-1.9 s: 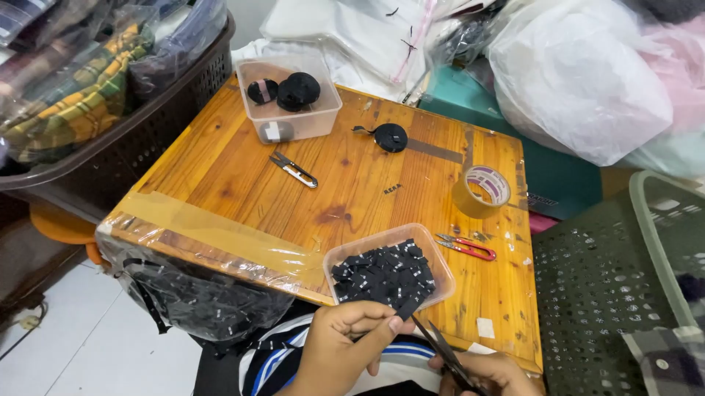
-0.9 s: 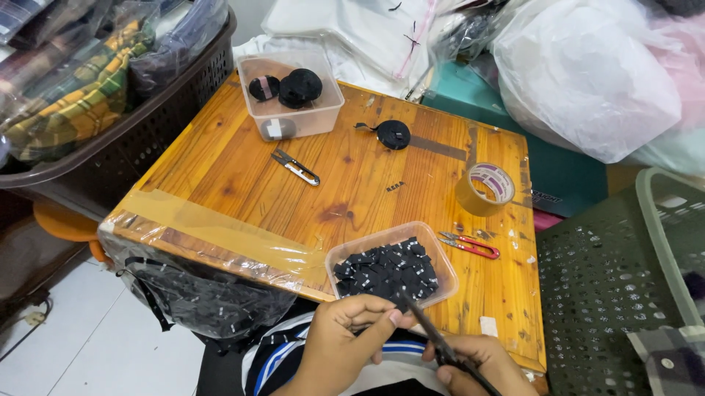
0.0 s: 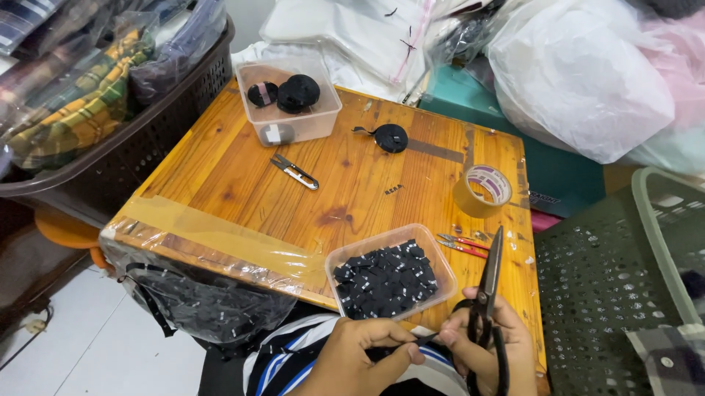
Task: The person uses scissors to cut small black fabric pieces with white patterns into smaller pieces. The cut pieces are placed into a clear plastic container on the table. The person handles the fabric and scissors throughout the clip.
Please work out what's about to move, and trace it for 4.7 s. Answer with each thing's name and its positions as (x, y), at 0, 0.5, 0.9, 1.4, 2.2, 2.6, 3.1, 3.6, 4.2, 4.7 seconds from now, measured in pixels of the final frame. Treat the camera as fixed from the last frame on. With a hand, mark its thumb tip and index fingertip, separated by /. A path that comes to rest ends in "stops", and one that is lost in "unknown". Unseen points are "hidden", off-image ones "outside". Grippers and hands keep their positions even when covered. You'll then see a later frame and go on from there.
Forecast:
large black scissors: (485, 310) (455, 361) (446, 354) (442, 354) (471, 323) (494, 312) (454, 360) (447, 357) (467, 339) (509, 332)
black fabric label strip: (421, 340) (399, 311) (401, 312) (399, 315) (421, 347) (426, 335) (406, 313) (400, 319) (431, 356) (423, 335)
left hand: (419, 349)/(423, 354) (391, 320)/(397, 323) (398, 320)/(408, 327) (399, 321)/(407, 330) (421, 347)/(427, 360) (419, 346)/(423, 352) (400, 323)/(406, 325) (404, 324)/(413, 334) (428, 355)/(427, 376) (419, 348)/(420, 360)
right hand: (442, 333)/(462, 293) outside/(437, 366) (442, 374)/(424, 359) (437, 374)/(423, 363) (430, 349)/(446, 309) (462, 346)/(469, 301) outside/(434, 363) (441, 381)/(427, 367) (432, 360)/(444, 315) (499, 343)/(482, 316)

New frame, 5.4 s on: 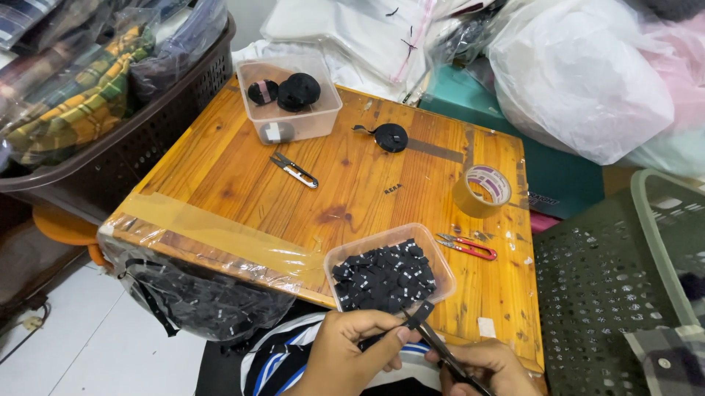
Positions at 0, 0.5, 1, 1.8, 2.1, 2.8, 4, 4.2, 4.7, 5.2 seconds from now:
large black scissors: (448, 359) (455, 345) (472, 325) (439, 354) (434, 352) (430, 349) (431, 350) (431, 351) (432, 351) (498, 321)
black fabric label strip: (413, 321) (403, 321) (427, 358) (407, 323) (399, 314) (394, 312) (394, 312) (394, 311) (393, 310) (354, 287)
left hand: (405, 333)/(415, 335) (403, 328)/(411, 335) (427, 360)/(427, 370) (405, 333)/(400, 326) (398, 322)/(399, 318) (397, 317)/(400, 316) (398, 317)/(400, 319) (396, 314)/(400, 319) (395, 315)/(400, 318) (347, 290)/(356, 284)
right hand: (447, 382)/(425, 362) (445, 372)/(429, 337) (435, 351)/(449, 312) (432, 386)/(411, 351) (442, 387)/(410, 350) (427, 366)/(410, 355) (426, 368)/(410, 359) (421, 364)/(410, 357) (417, 369)/(406, 355) (466, 342)/(475, 298)

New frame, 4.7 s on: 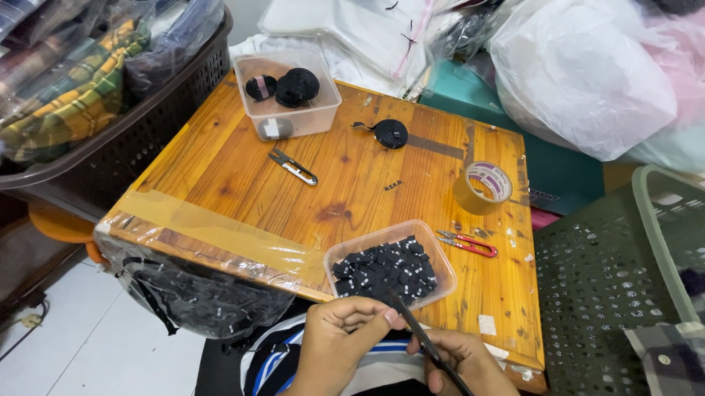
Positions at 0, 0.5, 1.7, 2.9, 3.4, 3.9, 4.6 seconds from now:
large black scissors: (432, 350) (498, 319) (423, 340) stops
black fabric label strip: (392, 309) (353, 286) (356, 280) (360, 294) (361, 294) (362, 292) (359, 289)
left hand: (394, 314)/(400, 318) (346, 289)/(355, 283) (353, 288)/(350, 258) (361, 302)/(368, 263) (364, 300)/(372, 267) (367, 301)/(372, 268) (362, 297)/(365, 263)
right hand: (417, 368)/(406, 354) (466, 341)/(475, 297) (435, 379)/(425, 335) (438, 358)/(429, 339) stops

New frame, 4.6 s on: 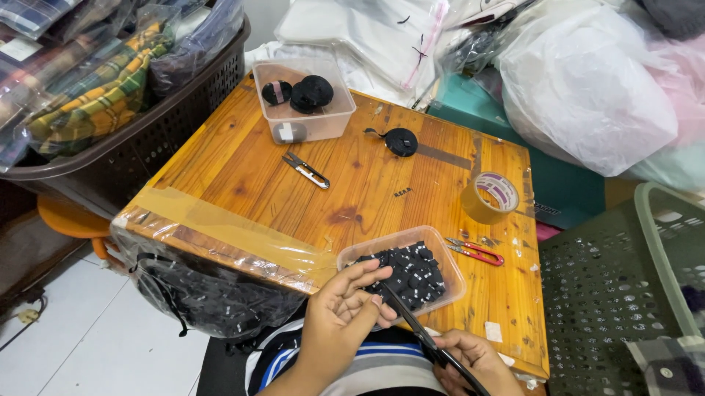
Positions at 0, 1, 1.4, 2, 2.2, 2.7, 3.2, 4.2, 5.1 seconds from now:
large black scissors: (431, 346) (431, 345) (430, 345) (430, 343) (430, 344) (455, 326) (463, 222) (445, 216) (421, 228)
black fabric label strip: (374, 289) (378, 290) (376, 288) (374, 284) (374, 283) (374, 282) (372, 258) (406, 255) (395, 277)
shallow clear container of cut black pieces: (400, 275) (400, 275) (400, 275) (400, 275) (400, 275) (400, 275) (407, 272) (400, 280) (358, 252)
left hand: (377, 298)/(381, 264) (378, 298)/(379, 268) (376, 296)/(377, 268) (376, 291)/(378, 265) (376, 291)/(378, 265) (377, 289)/(374, 270) (375, 261)/(373, 255) (387, 277)/(387, 275) (393, 290)/(398, 285)
right hand: (442, 362)/(433, 343) (443, 361)/(433, 341) (441, 361)/(431, 342) (441, 365)/(431, 341) (441, 364)/(431, 339) (473, 346)/(442, 316) (443, 252)/(441, 209) (426, 238)/(423, 202) (406, 260)/(396, 228)

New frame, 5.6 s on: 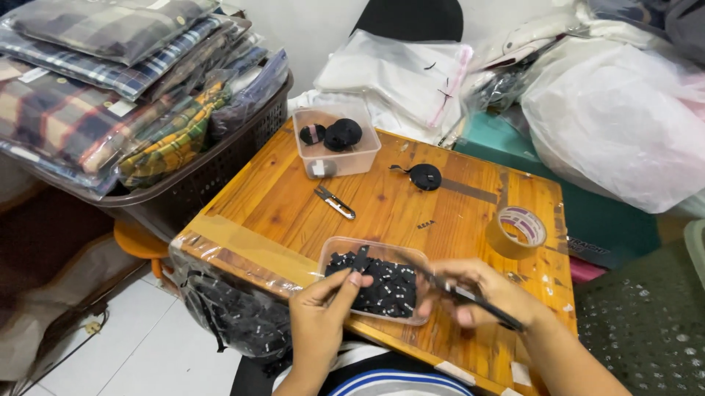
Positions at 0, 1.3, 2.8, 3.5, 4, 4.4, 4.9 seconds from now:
large black scissors: (454, 290) (427, 297) (430, 300) (444, 292) (438, 276) (432, 285) (454, 259)
black fabric label strip: (360, 262) (362, 276) (364, 275) (343, 267) (396, 308) (401, 311) (395, 301)
left hand: (357, 277)/(363, 269) (360, 284)/(371, 276) (362, 282)/(374, 278) (340, 275)/(350, 273) (386, 308)/(392, 305) (402, 314)/(410, 316) (388, 308)/(395, 304)
right hand: (458, 320)/(416, 287) (431, 311)/(406, 306) (426, 318)/(411, 314) (452, 317)/(426, 305) (408, 309)/(415, 272) (406, 308)/(415, 273) (438, 282)/(429, 242)

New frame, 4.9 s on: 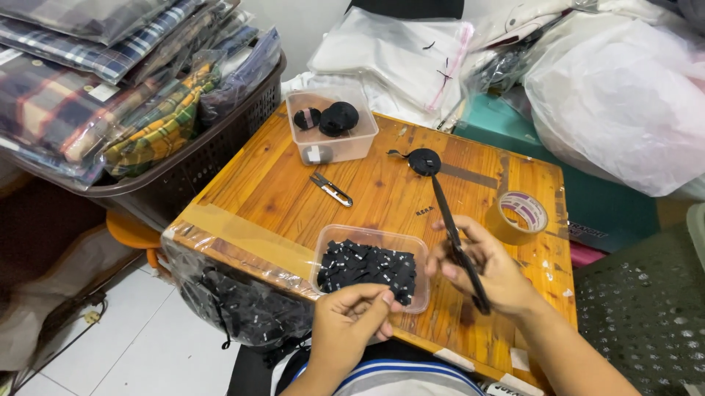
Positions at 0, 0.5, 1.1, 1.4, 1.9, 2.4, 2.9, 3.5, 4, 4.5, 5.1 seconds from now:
large black scissors: (457, 247) (444, 300) (426, 293) (426, 292) (426, 290) (436, 270) (445, 256) (441, 288) (438, 297) (427, 293) (425, 293)
black fabric label strip: (395, 290) (358, 252) (369, 271) (369, 271) (367, 270) (370, 271) (406, 296) (366, 262) (354, 257) (374, 272) (373, 272)
left hand: (389, 297)/(396, 293) (349, 274)/(353, 266) (363, 277)/(371, 276) (364, 276)/(372, 276) (364, 275)/(371, 276) (365, 278)/(371, 275) (401, 304)/(404, 300) (359, 275)/(362, 268) (348, 272)/(350, 263) (371, 280)/(377, 277) (369, 278)/(375, 278)
right hand: (441, 271)/(431, 230) (445, 314)/(426, 315) (419, 306)/(415, 314) (416, 304)/(417, 318) (416, 304)/(428, 317) (435, 294)/(413, 277) (416, 283)/(420, 250) (438, 307)/(424, 306) (427, 317)/(420, 316) (414, 306)/(423, 317) (411, 303)/(428, 317)

